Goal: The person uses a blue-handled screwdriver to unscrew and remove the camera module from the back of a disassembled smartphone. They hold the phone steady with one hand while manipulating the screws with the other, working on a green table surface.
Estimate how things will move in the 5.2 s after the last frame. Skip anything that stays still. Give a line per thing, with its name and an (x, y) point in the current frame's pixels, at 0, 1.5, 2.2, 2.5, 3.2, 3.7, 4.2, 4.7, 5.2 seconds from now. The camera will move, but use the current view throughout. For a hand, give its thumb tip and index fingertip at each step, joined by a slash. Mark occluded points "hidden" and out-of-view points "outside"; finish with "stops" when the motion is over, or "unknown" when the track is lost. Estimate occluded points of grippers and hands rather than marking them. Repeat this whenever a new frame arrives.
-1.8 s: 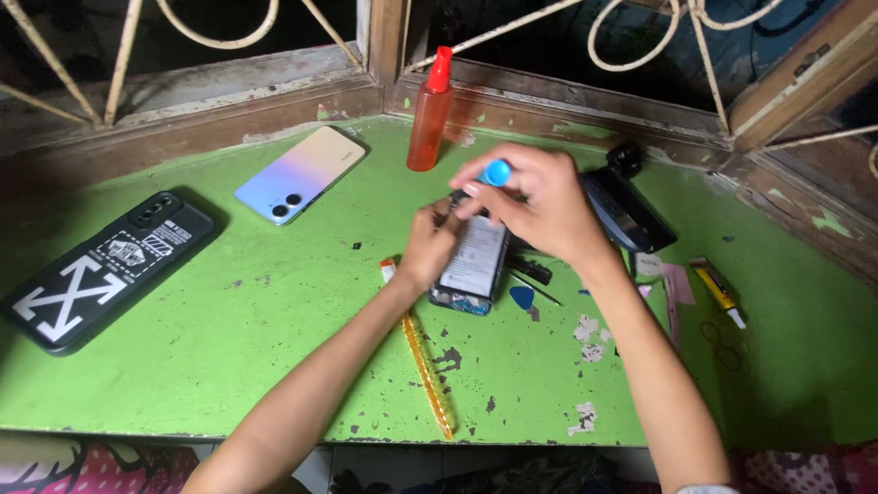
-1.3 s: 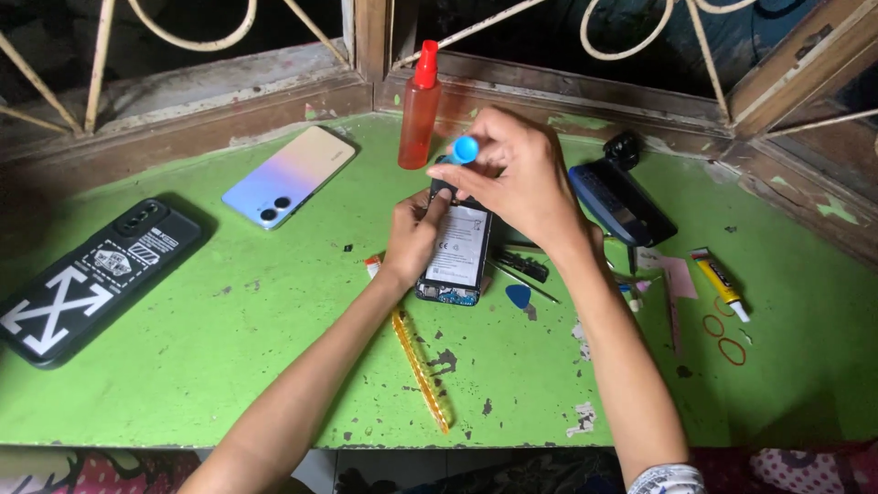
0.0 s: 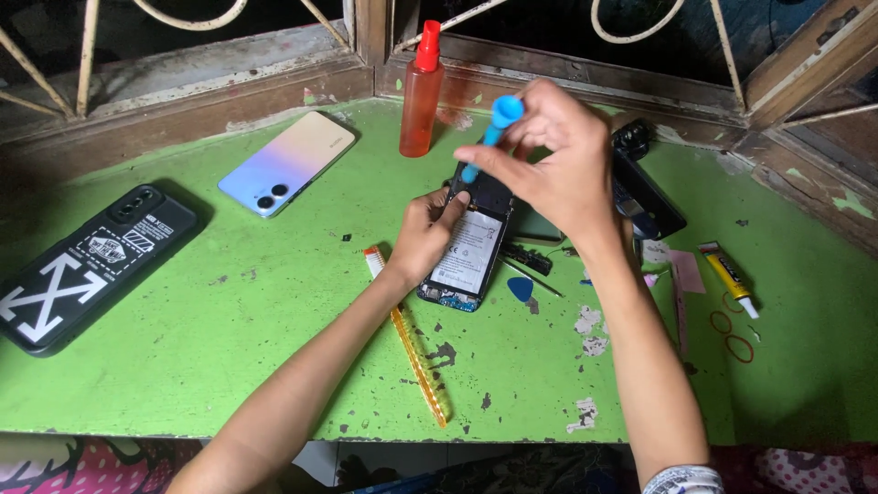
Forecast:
disassembled black smartphone: (469, 242) (468, 228) (481, 241) (471, 233) (467, 233) (476, 232) (484, 232) (482, 244) (487, 260)
blue-handled screwdriver: (484, 148) (585, 199) (580, 201) (572, 201) (566, 199) (563, 200) (570, 199) (621, 177) (580, 185)
left hand: (469, 200)/(471, 216) (466, 186)/(470, 212) (483, 199)/(485, 214) (474, 195)/(485, 215) (465, 196)/(477, 214) (480, 192)/(490, 213) (489, 193)/(498, 214) (485, 204)/(487, 220) (488, 221)/(490, 237)
right hand: (465, 153)/(499, 135) (608, 192)/(608, 196) (596, 194)/(598, 196) (589, 193)/(590, 194) (582, 192)/(583, 192) (580, 192)/(580, 190) (586, 191)/(585, 191) (645, 168)/(641, 176) (615, 170)/(608, 178)

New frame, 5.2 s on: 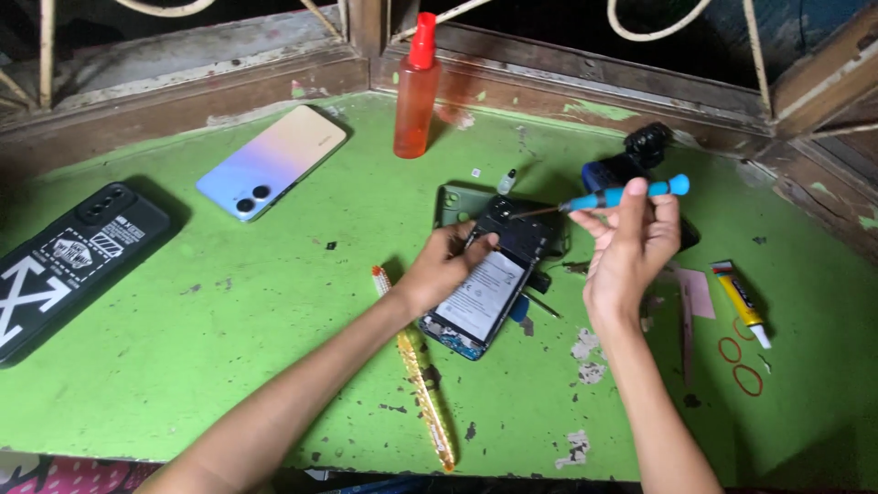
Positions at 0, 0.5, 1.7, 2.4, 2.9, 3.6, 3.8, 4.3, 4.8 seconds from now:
blue-handled screwdriver: (601, 199) (580, 205) (585, 202) (586, 203) (586, 204) (581, 206) (581, 207) (582, 210) (588, 212)
left hand: (495, 234)/(495, 251) (507, 250)/(508, 260) (508, 250)/(507, 262) (507, 248)/(506, 251) (507, 244)/(504, 242) (505, 241)/(501, 233) (505, 241)/(500, 231) (506, 238)/(501, 226) (507, 238)/(501, 222)
right hand: (643, 187)/(633, 193) (616, 190)/(612, 195) (619, 186)/(622, 192) (617, 191)/(625, 195) (621, 193)/(629, 197) (610, 196)/(623, 199) (608, 196)/(624, 198) (610, 202)/(624, 203) (618, 201)/(633, 204)

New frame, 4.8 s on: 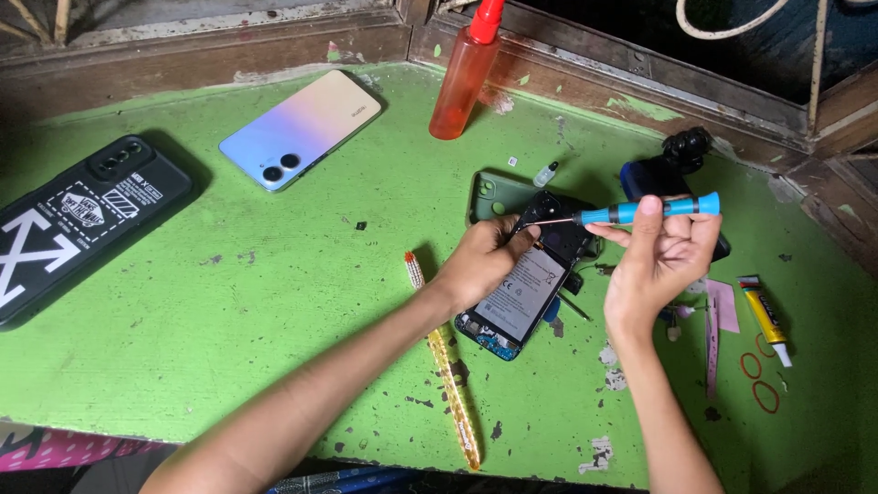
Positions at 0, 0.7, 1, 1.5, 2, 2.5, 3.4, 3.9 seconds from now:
left hand: (537, 236)/(526, 218) (539, 235)/(524, 213) (536, 236)/(524, 216) (536, 237)/(522, 215) (521, 225)/(532, 252) (519, 224)/(529, 252) (514, 224)/(528, 248) (533, 233)/(527, 219)

